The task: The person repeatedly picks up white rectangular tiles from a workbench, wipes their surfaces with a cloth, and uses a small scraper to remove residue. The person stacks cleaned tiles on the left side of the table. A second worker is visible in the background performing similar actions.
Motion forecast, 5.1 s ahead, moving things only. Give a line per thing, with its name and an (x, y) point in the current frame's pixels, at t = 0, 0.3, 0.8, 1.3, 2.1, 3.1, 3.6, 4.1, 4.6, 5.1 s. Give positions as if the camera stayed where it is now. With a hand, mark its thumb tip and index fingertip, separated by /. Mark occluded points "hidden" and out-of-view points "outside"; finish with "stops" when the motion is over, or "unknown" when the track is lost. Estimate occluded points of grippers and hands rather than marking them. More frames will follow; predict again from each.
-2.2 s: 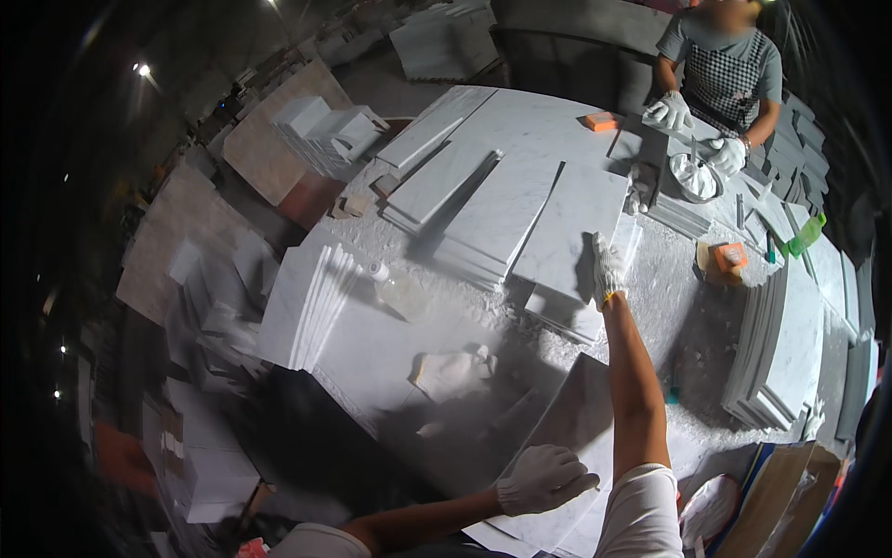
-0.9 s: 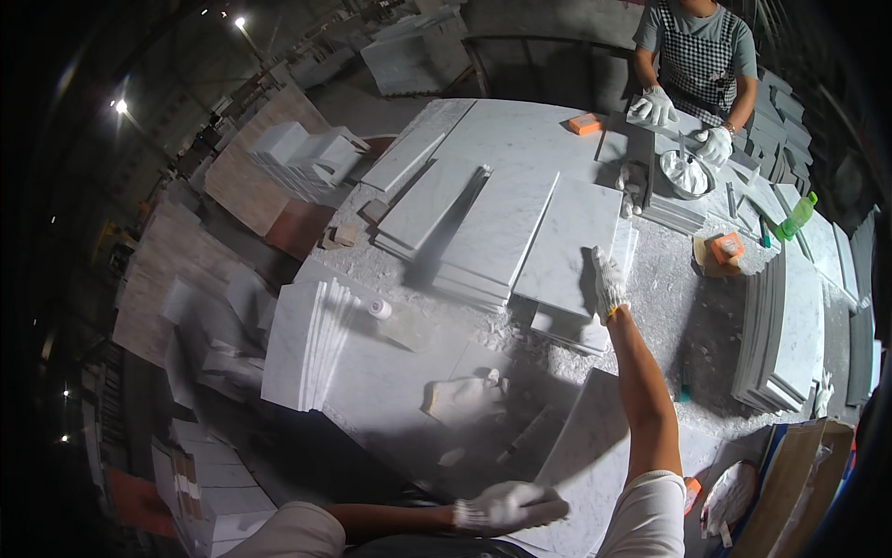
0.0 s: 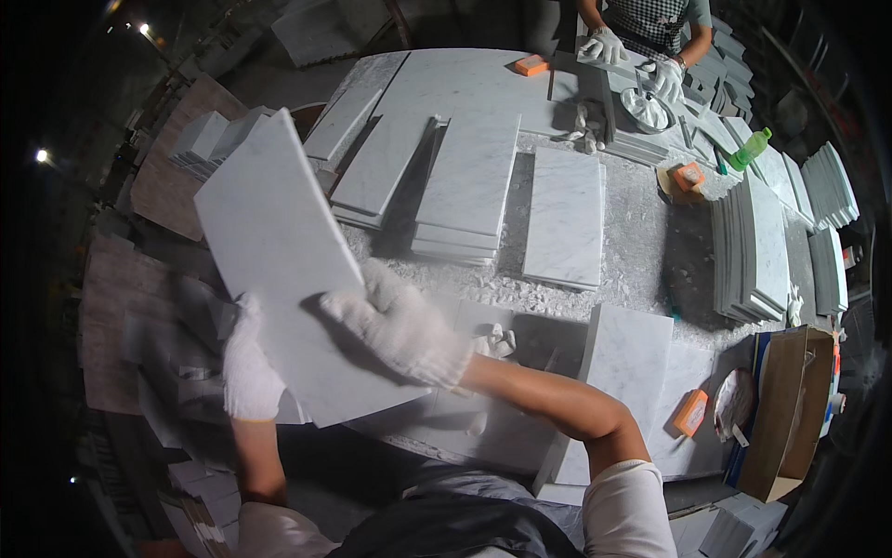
white marble tile: (297, 272) (244, 269) (290, 221) (319, 198) (329, 201) (328, 202) (326, 197) (341, 167) (382, 171) (389, 174)
left hand: (240, 296)/(264, 286) (193, 284)/(211, 274) (249, 203)/(263, 206) (293, 171)/(305, 180) (304, 170)/(314, 180) (304, 172)/(314, 183) (303, 168)/(311, 175) (318, 142)/(320, 151) (361, 140)/(363, 151) (358, 139)/(349, 144)
right hand: (325, 301)/(338, 289) (369, 348)/(364, 330) (599, 322)/(606, 298) (608, 329)/(612, 309) (610, 329)/(613, 311) (607, 326)/(612, 312) (604, 326)/(609, 310) (604, 326)/(609, 310) (599, 325)/(604, 310) (597, 323)/(601, 307)

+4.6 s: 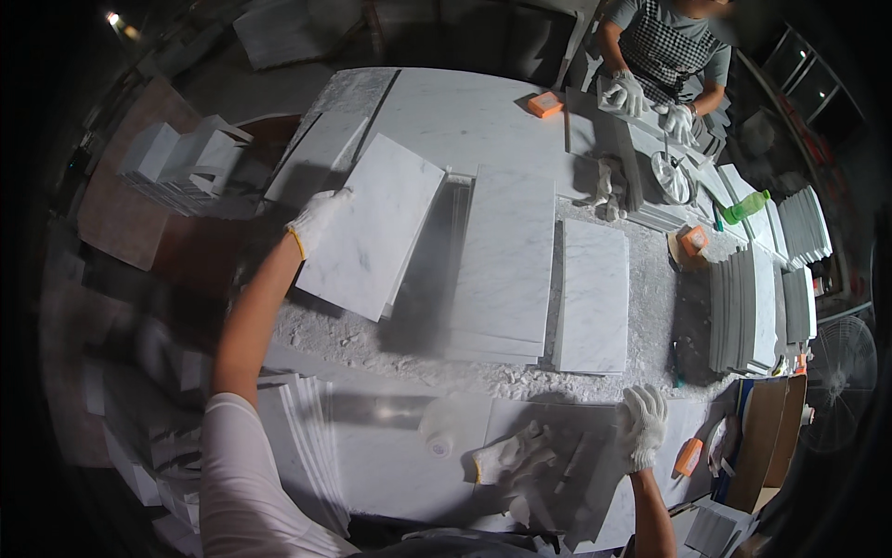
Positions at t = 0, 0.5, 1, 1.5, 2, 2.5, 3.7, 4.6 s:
left hand: (351, 192)/(352, 205) (346, 188)/(333, 193) (415, 514)/(445, 496) outside (608, 534)/(623, 517) (611, 539)/(628, 518) outside/(581, 557) (639, 504)/(654, 476)
right hand: (625, 408)/(629, 394) (625, 408)/(629, 394) (622, 401)/(628, 386) (616, 397)/(626, 382) (595, 447)/(604, 421) (623, 482)/(623, 453) (655, 481)/(661, 472) (646, 486)/(653, 477)

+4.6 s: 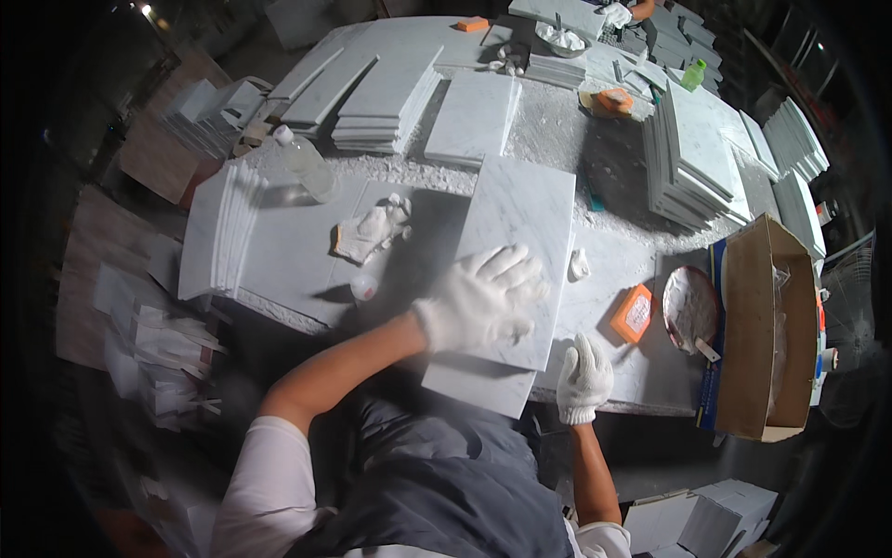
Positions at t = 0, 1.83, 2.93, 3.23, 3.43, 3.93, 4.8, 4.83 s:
white marble tile: (511, 254) (495, 260) (595, 106) (571, 118) (559, 124) (540, 133) stops
left hand: (526, 324)/(538, 270) (453, 291)/(427, 289) (594, 408)/(587, 398) (628, 358)/(630, 353) (626, 365)/(632, 361) (636, 370)/(643, 368) stops
right hand: (571, 349)/(580, 336) (506, 361)/(527, 339) (630, 94)/(614, 101) (600, 106)/(586, 112) (587, 113)/(574, 121) (559, 126)/(553, 130) (574, 123)/(559, 139) (574, 122)/(559, 138)

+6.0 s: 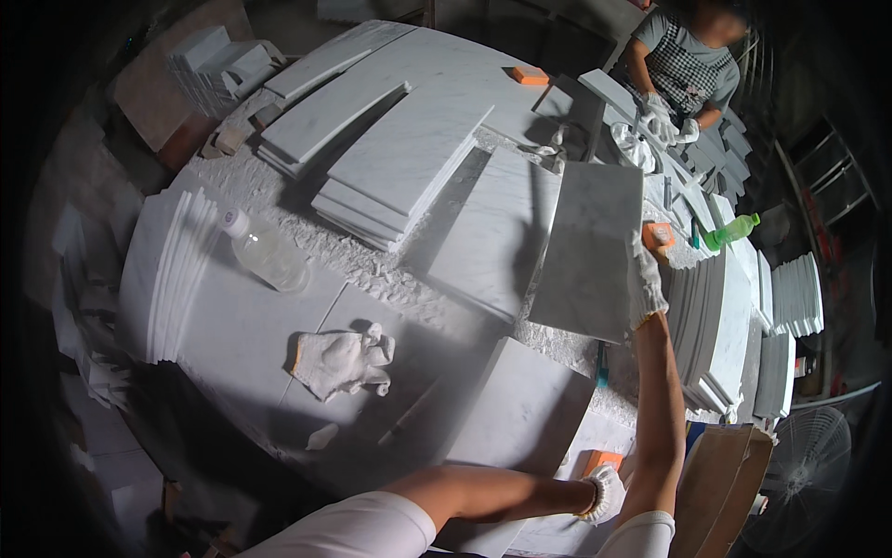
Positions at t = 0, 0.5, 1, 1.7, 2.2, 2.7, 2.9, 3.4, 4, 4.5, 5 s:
white marble tile: (588, 251) (469, 172) (405, 153) stops
left hand: (596, 507)/(601, 502) (615, 503)/(617, 497) (619, 496)/(619, 492) (611, 480)/(606, 474) (624, 518)/(622, 506) (552, 406)/(571, 349) (512, 479)/(546, 433) (405, 551)/(398, 525) (387, 547)/(383, 535) (372, 520)/(379, 513) (385, 522)/(393, 510)
right hand: (634, 229)/(613, 240) (531, 134)/(521, 153) (454, 136)/(473, 145) (620, 523)/(616, 503) outside/(538, 542) (496, 557)/(496, 540) outside/(518, 542) (464, 539)/(487, 504) (509, 376)/(547, 333) outside (630, 542)/(651, 539)

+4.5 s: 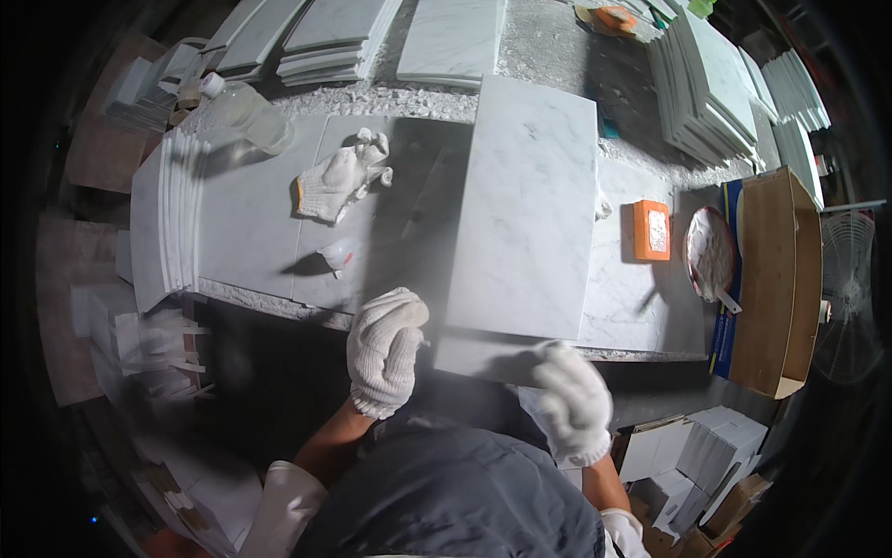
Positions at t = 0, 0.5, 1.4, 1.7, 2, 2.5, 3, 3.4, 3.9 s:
flat metal scraper blade: hidden hidden (702, 265) (695, 266) (694, 271) (702, 262) (557, 118) (530, 107) (628, 170)
left hand: (414, 329)/(419, 313) (431, 331)/(435, 307) (430, 319)/(431, 296) (431, 319)/(434, 297) (434, 318)/(436, 297) (451, 317)/(452, 298) (456, 327)/(458, 305) (455, 337)/(460, 314) (361, 294)/(318, 274)
right hand: (539, 395)/(539, 371) (716, 314)/(737, 304) (709, 285)/(711, 279) (702, 284)/(703, 277) (701, 287)/(702, 281) (711, 276)/(708, 266) (587, 130)/(579, 134) (554, 121)/(557, 109) (640, 184)/(621, 156)

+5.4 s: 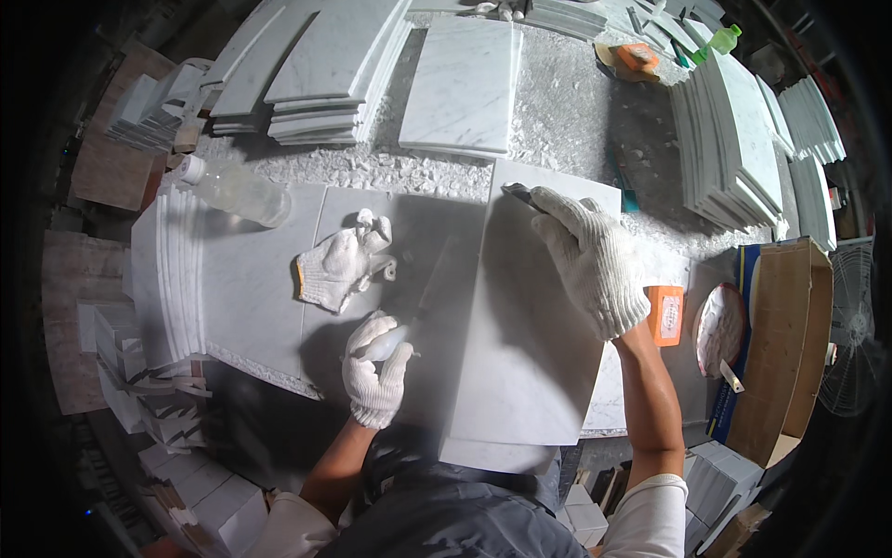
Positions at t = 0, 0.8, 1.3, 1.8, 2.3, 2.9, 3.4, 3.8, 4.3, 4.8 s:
flat metal scraper blade: (521, 194) (522, 262) (513, 274) stops
small translucent glue bottle: (386, 343) (397, 266) (431, 192) (452, 180) (454, 176) stops
left hand: (408, 350)/(388, 328) (415, 278)/(401, 242) (431, 209)/(430, 167) (436, 198)/(443, 157) (432, 196)/(444, 154) (437, 191)/(445, 156) (433, 188)/(442, 157) (435, 189)/(442, 156) stops
right hand: (542, 223)/(541, 194) (540, 309)/(535, 265) (528, 322)/(531, 281) stops

